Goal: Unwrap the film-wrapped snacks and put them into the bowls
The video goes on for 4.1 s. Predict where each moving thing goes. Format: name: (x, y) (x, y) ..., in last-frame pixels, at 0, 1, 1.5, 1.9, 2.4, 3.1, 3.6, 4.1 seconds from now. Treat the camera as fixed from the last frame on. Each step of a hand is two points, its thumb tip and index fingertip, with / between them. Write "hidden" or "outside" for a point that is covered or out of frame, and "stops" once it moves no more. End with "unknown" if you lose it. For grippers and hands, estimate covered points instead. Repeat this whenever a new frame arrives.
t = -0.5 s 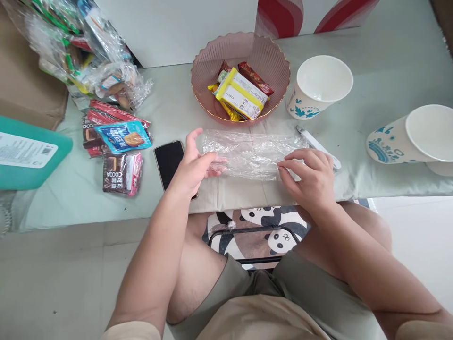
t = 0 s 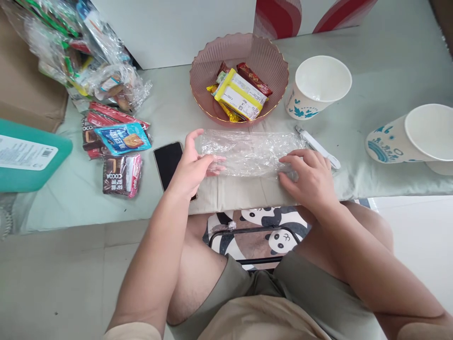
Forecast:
clear plastic film: (248, 154) (248, 153) (250, 166) (276, 226) (251, 181) (266, 175) (267, 169) (270, 159)
left hand: (214, 159)/(204, 131) (211, 153)/(203, 132) (210, 149)/(205, 122) (216, 162)/(222, 137) (231, 166)/(231, 144) (257, 168)/(254, 169) (258, 173)/(250, 171) (251, 186)/(251, 173)
right hand: (283, 170)/(279, 162) (284, 172)/(280, 176) (288, 175)/(290, 181) (285, 172)/(270, 164) (263, 183)/(267, 191) (284, 160)/(285, 166) (292, 156)/(290, 156) (290, 183)/(291, 171)

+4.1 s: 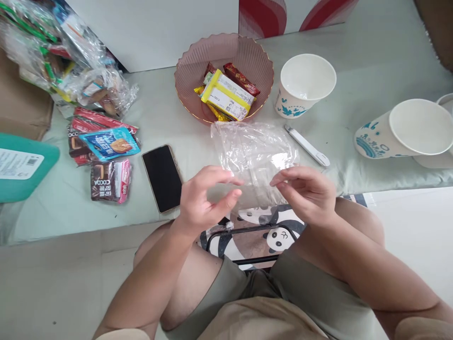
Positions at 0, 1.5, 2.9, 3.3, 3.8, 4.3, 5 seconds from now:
clear plastic film: (255, 161) (245, 181) (255, 178) (259, 175) (259, 191) (246, 184) (250, 182)
left hand: (238, 188)/(235, 177) (225, 161)/(215, 159) (251, 188)/(246, 170) (245, 190)/(244, 173) (235, 178)/(235, 181) (236, 183)/(234, 171) (244, 192)/(254, 178)
right hand: (277, 184)/(277, 172) (253, 189)/(253, 172) (261, 181)/(253, 174) (266, 174)/(259, 169) (273, 178)/(273, 181) (257, 188)/(256, 173) (247, 203)/(255, 210)

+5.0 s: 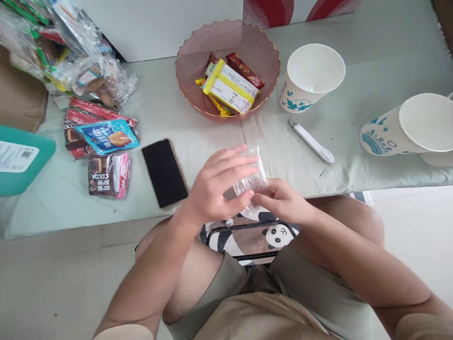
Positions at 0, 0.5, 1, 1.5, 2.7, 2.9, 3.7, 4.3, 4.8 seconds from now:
clear plastic film: (253, 177) (255, 175) (261, 171) (255, 170) (314, 67) (305, 74) hidden hidden hidden
pink and brown cocoa snack bundle: (109, 176) (109, 176) (109, 176) (109, 176) (109, 176) (109, 176) (109, 176) (109, 176) (115, 185)
left hand: (248, 187)/(259, 172) (248, 177)/(257, 163) (262, 182)/(256, 161) (257, 173)/(253, 168) (269, 181)/(258, 194) (271, 191)/(257, 201) (264, 186)/(249, 197) (0, 188)/(33, 183) unknown
right hand: (250, 198)/(258, 205) (256, 185)/(249, 181) (260, 173)/(262, 173) (260, 170)/(257, 171) (309, 73)/(315, 70) (303, 81)/(310, 66) (300, 21)/(293, 42) (144, 162)/(130, 161) (119, 178)/(92, 180)

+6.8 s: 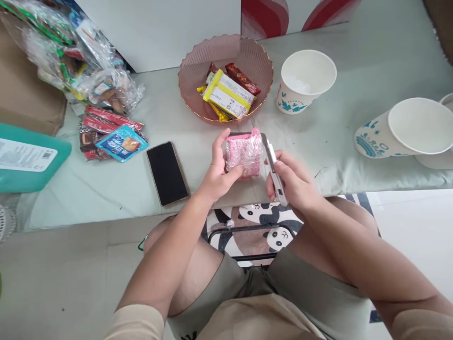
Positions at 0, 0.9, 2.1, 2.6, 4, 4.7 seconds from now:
pink and brown cocoa snack bundle: (243, 154) (247, 152) (232, 145) (229, 146) (256, 166) (254, 157)
white utility knife: (274, 170) (258, 181) (253, 194) (257, 205) (317, 146) (317, 146)
clear plastic film: hidden hidden hidden hidden (285, 135) (265, 115)
left hand: (250, 165)/(228, 130) (248, 168)/(235, 139) (229, 154)/(212, 127) (225, 157)/(208, 126) (253, 180)/(253, 147) (253, 167)/(244, 148)
right hand: (270, 158)/(266, 167) (248, 172)/(251, 182) (240, 187)/(248, 194) (248, 199)/(256, 207) (293, 132)/(296, 141) (262, 168)/(268, 156)

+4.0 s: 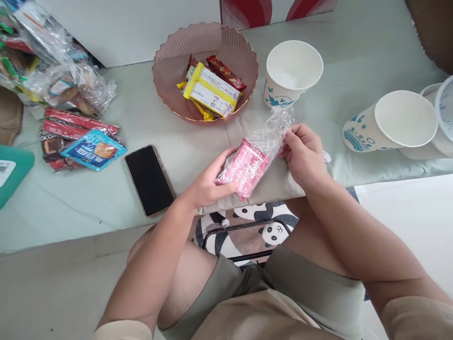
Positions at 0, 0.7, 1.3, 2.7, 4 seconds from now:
pink and brown cocoa snack bundle: (244, 169) (242, 160) (241, 164) (213, 154) (256, 152)
clear plastic film: (273, 134) (251, 114) (247, 121) (209, 145) (260, 141)
left hand: (242, 185)/(241, 149) (241, 171)/(232, 151) (239, 161)/(236, 152) (198, 147)/(203, 146) (218, 158)/(220, 163)
right hand: (282, 131)/(285, 139) (251, 171)/(257, 158) (254, 164)/(254, 167) (256, 195)/(233, 199) (252, 160)/(251, 149)

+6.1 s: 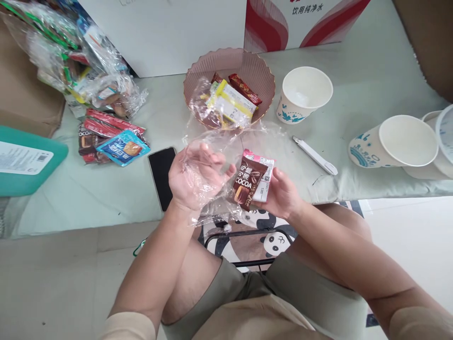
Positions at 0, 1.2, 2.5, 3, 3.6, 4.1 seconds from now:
pink and brown cocoa snack bundle: (252, 179) (242, 85) stops
clear plastic film: (212, 161) (214, 159) (255, 168) (253, 168) (245, 169) (237, 178)
left hand: (189, 143)/(200, 153) (198, 148)/(196, 155) (220, 155)/(214, 159) (200, 139)/(203, 145) (195, 142)/(190, 142) (199, 130)/(194, 146)
right hand: (271, 169)/(247, 169) (241, 69)/(260, 26) (295, 143)/(279, 157) (295, 143)/(281, 153) (289, 151)/(286, 154) (271, 173)/(269, 163)

